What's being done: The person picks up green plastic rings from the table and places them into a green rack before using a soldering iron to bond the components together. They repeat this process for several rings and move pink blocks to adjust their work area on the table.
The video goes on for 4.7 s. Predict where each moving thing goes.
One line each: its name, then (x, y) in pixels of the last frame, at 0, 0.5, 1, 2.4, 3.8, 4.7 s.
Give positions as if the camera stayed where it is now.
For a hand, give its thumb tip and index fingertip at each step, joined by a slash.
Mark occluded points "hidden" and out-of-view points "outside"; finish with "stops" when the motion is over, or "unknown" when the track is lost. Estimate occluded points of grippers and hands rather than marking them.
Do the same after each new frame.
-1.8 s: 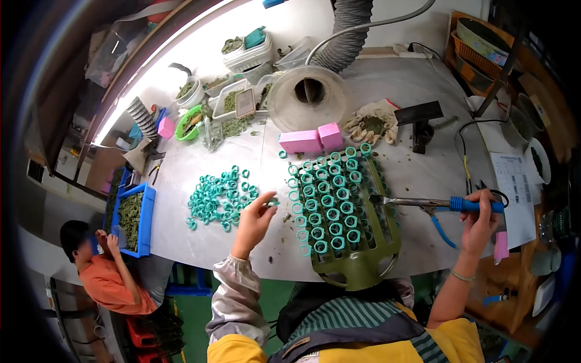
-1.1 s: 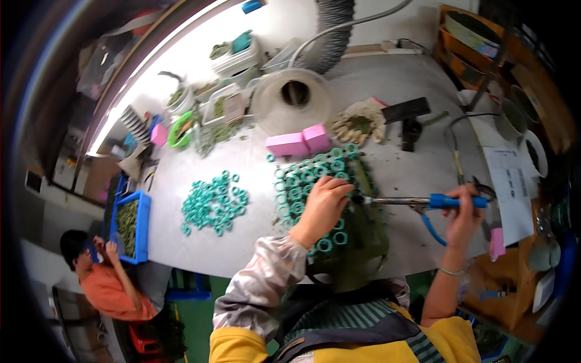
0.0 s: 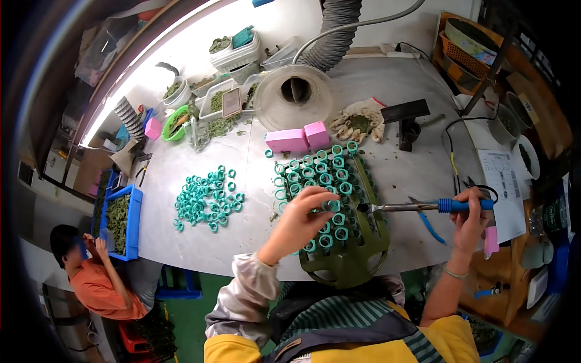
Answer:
blue-handled soldering iron: (432, 206) (425, 205) (434, 210) (441, 213) (442, 219) (439, 223)
teal plastic ring: (332, 206) (353, 203) stops
teal plastic ring: hidden hidden hidden (229, 219) (356, 215) (356, 215)
left hand: (330, 214)/(336, 199) (348, 211)/(354, 197) (236, 197)/(232, 191) (234, 220)/(230, 213) (250, 193)/(238, 196) (359, 238)/(364, 223)
right hand: (473, 193)/(464, 201) (462, 193)/(453, 200) (475, 194)/(467, 204) (483, 199)/(474, 207) (481, 202)/(474, 213) (477, 206)/(468, 215)

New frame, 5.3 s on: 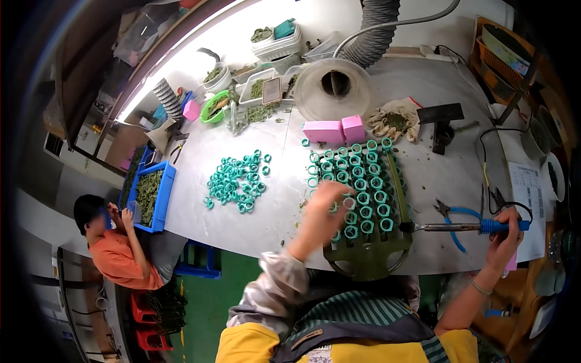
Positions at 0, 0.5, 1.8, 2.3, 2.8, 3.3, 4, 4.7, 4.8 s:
blue-handled soldering iron: (474, 227) (477, 208) (464, 191) (467, 195) (459, 189) (462, 190) (469, 198) (453, 194) (453, 196)
teal plastic ring: hidden (261, 183) (383, 153) stops
teal plastic ring: hidden hidden hidden (263, 194) (376, 167) (389, 167) stops
teal plastic ring: hidden hidden hidden hidden hidden hidden (245, 189) (389, 179) (387, 179)
left hand: (350, 205)/(350, 194) (263, 186)/(261, 178) (293, 156)/(292, 151) (267, 198)/(261, 192) (378, 174)/(383, 162) (386, 176)/(392, 162) (252, 189)/(245, 191) (389, 187)/(394, 174) (387, 187)/(393, 175)
right hand: (513, 215)/(504, 225) (515, 201)/(506, 209) (502, 190)/(493, 193) (507, 195)/(497, 198) (497, 187)/(485, 190) (500, 188)/(491, 191) (507, 194)/(497, 199) (489, 194)/(480, 197) (489, 194)/(481, 197)

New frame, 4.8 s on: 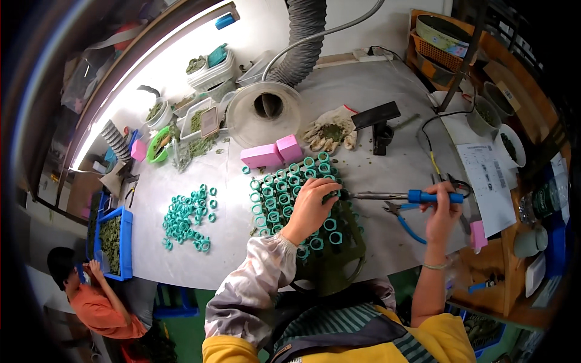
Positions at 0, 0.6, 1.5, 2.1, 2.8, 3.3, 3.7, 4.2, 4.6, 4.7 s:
blue-handled soldering iron: (404, 196) (425, 201) (429, 202) (425, 206) (433, 206) (433, 209) (431, 213) (428, 215) (414, 212) (419, 212)
teal plastic ring: hidden hidden (212, 216) (314, 217) (345, 204) stops
teal plastic ring: hidden hidden hidden hidden hidden (209, 242) (233, 222) (332, 223) (348, 218) (346, 219)
left hand: (336, 199)/(340, 187) (197, 219)/(193, 210) (216, 220)/(214, 213) (326, 217)/(330, 198) (345, 211)/(350, 196) (206, 242)/(209, 236) (237, 225)/(238, 213) (339, 227)/(346, 211) (347, 224)/(354, 210) (345, 225)/(350, 210)
right hand: (442, 187)/(434, 191) (466, 187)/(457, 196) (471, 190)/(461, 198) (464, 193)/(455, 197) (472, 193)/(463, 201) (474, 193)/(465, 203) (474, 196)/(463, 206) (468, 199)/(458, 204) (453, 198)/(444, 203) (457, 197)/(450, 204)

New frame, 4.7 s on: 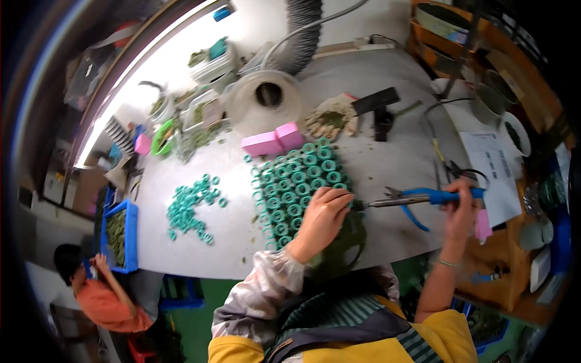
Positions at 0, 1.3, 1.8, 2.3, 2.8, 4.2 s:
blue-handled soldering iron: (424, 199) (440, 207) (436, 213) (447, 201) (426, 92) (384, 100)
teal plastic ring: hidden (260, 222) (355, 218) stops
left hand: (348, 210)/(353, 195) (264, 228)/(265, 214) (352, 227)/(358, 211) (356, 223)/(362, 209) (285, 287)/(294, 284) (308, 266)/(312, 246)
right hand: (462, 184)/(455, 190) (489, 186)/(479, 195) (476, 193)/(467, 200) (485, 184)/(476, 190) (457, 82)/(449, 87) (394, 247)/(392, 247)

